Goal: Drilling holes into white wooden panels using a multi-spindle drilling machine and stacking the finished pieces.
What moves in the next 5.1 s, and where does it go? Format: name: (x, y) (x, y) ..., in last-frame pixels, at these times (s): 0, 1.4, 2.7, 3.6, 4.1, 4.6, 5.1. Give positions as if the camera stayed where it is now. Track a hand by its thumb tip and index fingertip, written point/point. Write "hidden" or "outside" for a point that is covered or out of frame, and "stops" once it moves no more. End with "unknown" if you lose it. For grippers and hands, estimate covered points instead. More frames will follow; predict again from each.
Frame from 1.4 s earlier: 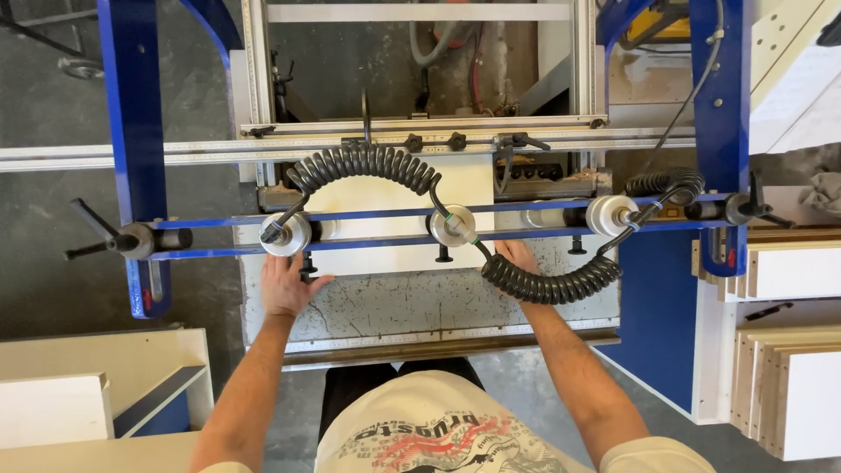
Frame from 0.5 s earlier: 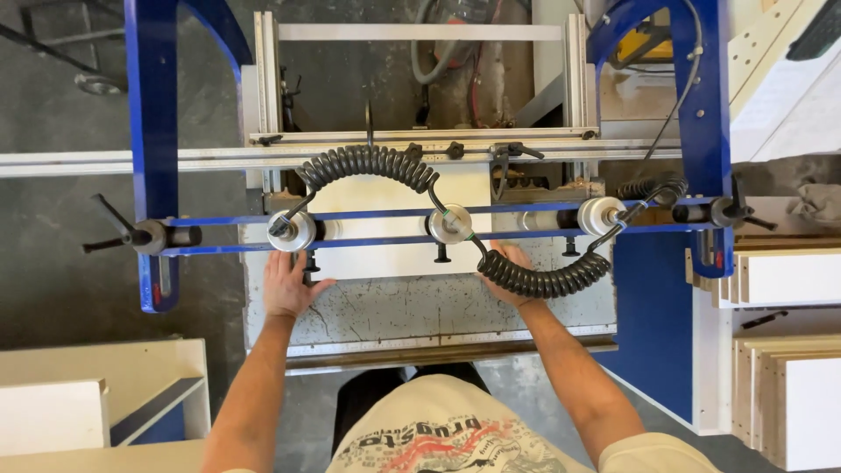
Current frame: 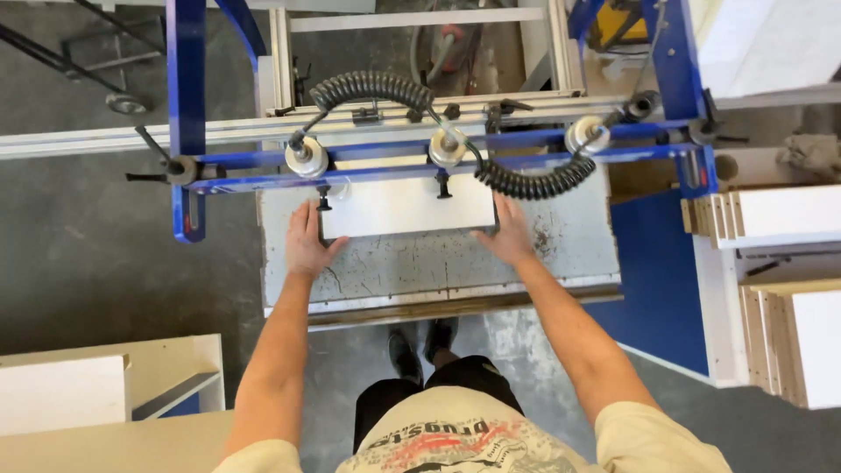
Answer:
white drilled wooden panel: (405, 187) (496, 412) outside outside outside outside outside
left hand: (348, 236)/(315, 202) (377, 351)/(353, 330) outside outside outside outside outside
right hand: (470, 232)/(494, 191) (568, 396)/(592, 395) (756, 454)/(743, 432) outside outside outside outside

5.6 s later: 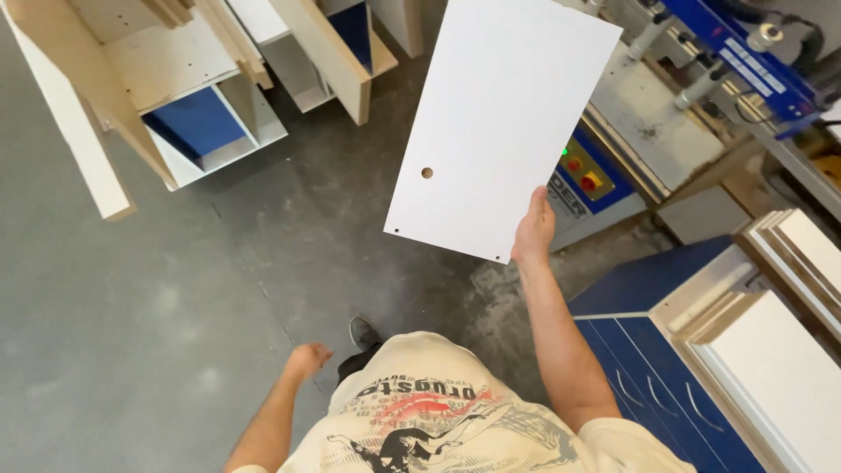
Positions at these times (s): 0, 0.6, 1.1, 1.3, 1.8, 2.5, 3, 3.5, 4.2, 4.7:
white drilled wooden panel: (497, 131) (284, 181) (230, 127) (213, 97) (198, 80) stops
left hand: (331, 353)/(325, 354) (250, 236)/(254, 248) (201, 152)/(207, 173) (189, 112)/(194, 134) (176, 109)/(183, 124) (196, 123)/(199, 133) (229, 112)/(228, 125) (322, 119)/(345, 149) (563, 291)/(554, 294) (708, 311)/(702, 301)
right hand: (541, 187)/(518, 185) (314, 182)/(319, 195) (277, 145)/(278, 138) (253, 104)/(254, 102) (226, 77)/(232, 78) (228, 75)/(254, 91) (242, 92)/(253, 115) (297, 140)/(319, 118) (608, 376)/(618, 385) (777, 445)/(783, 461)

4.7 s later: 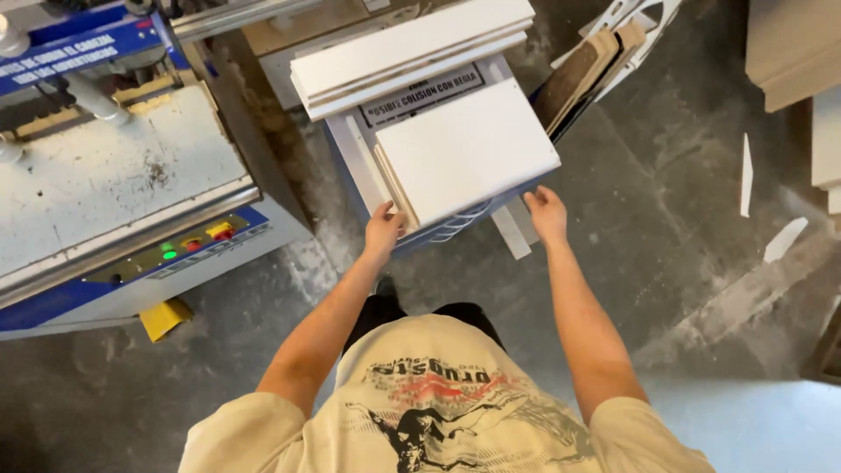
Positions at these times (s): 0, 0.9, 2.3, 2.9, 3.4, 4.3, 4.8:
white drilled wooden panel: (467, 151) (452, 155) (71, 297) (28, 244) outside outside outside
left hand: (402, 215)/(391, 206) (391, 176)/(387, 204) outside outside outside outside outside
right hand: (526, 194)/(538, 189) (548, 153)/(548, 153) (96, 245)/(122, 227) (52, 218)/(91, 204) (20, 246)/(38, 210) (13, 186)/(27, 155) (11, 180)/(30, 150)

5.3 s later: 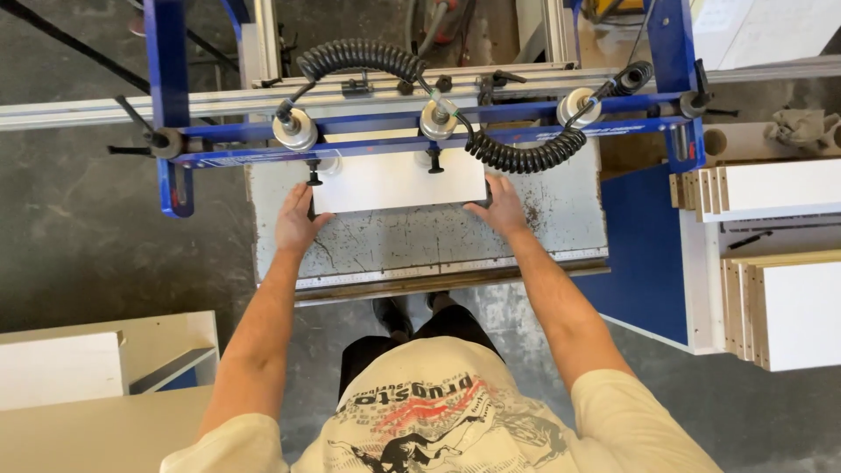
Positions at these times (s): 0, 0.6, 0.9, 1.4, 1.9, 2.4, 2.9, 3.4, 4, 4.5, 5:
right hand: (464, 204)/(482, 177) (458, 190)/(484, 196) (464, 197)/(480, 175) (477, 182)/(474, 167) (465, 198)/(478, 178) (468, 193)/(478, 176) (473, 176)/(477, 168) (468, 194)/(475, 169) (471, 195)/(479, 173) (463, 192)/(483, 165) (456, 199)/(483, 173)

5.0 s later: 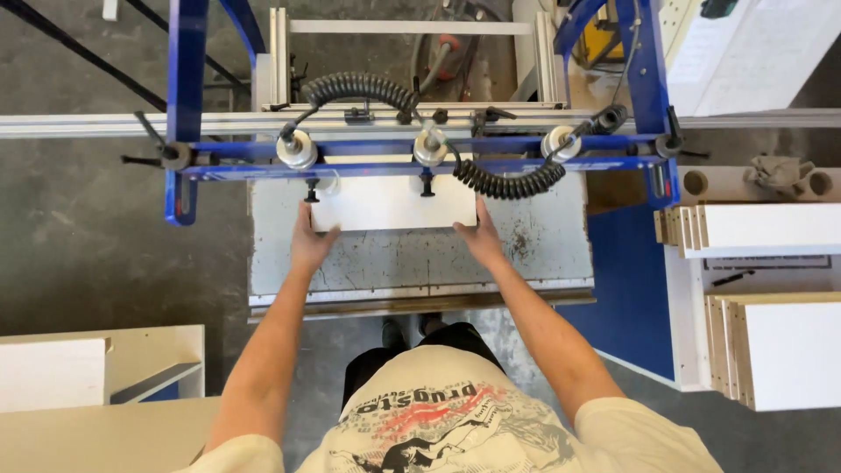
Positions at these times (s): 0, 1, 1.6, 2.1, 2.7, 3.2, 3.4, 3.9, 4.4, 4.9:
white drilled wooden panel: (393, 185) (398, 255) (428, 381) outside outside outside outside outside outside outside
left hand: (341, 227)/(307, 199) (325, 294)/(309, 302) outside outside outside outside outside outside outside outside
right hand: (451, 222)/(478, 200) (462, 294)/(476, 291) outside outside outside outside outside outside outside outside

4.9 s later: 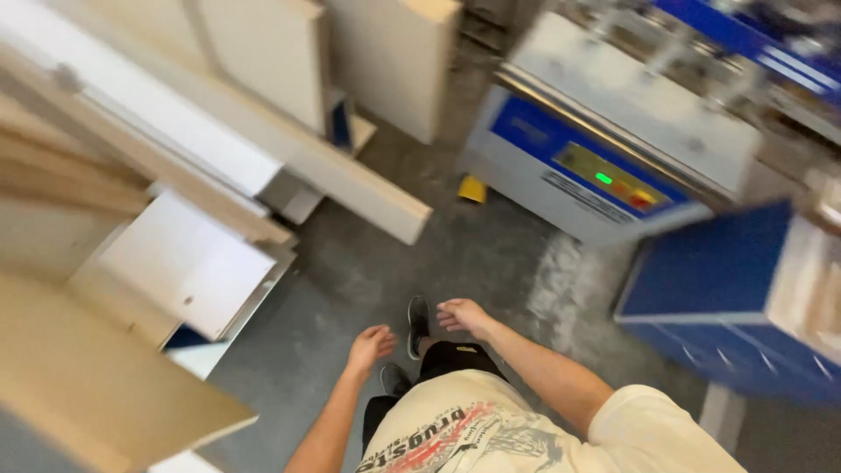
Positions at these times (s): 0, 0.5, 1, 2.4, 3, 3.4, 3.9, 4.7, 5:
white drilled wooden panel: outside outside outside outside (836, 228) (699, 145) (623, 100) (617, 63) (619, 51)
left hand: (388, 326)/(387, 327) (583, 347)/(571, 342) (807, 341)/(795, 336) outside (696, 182)/(686, 166) (634, 138)/(611, 130) (576, 81)/(553, 78) (557, 74)/(553, 50) (554, 64)/(552, 41)
right hand: (439, 304)/(440, 307) (672, 394)/(657, 392) outside outside outside (771, 169)/(779, 167) (675, 114)/(681, 119) (655, 108)/(669, 102) (663, 89)/(679, 83)

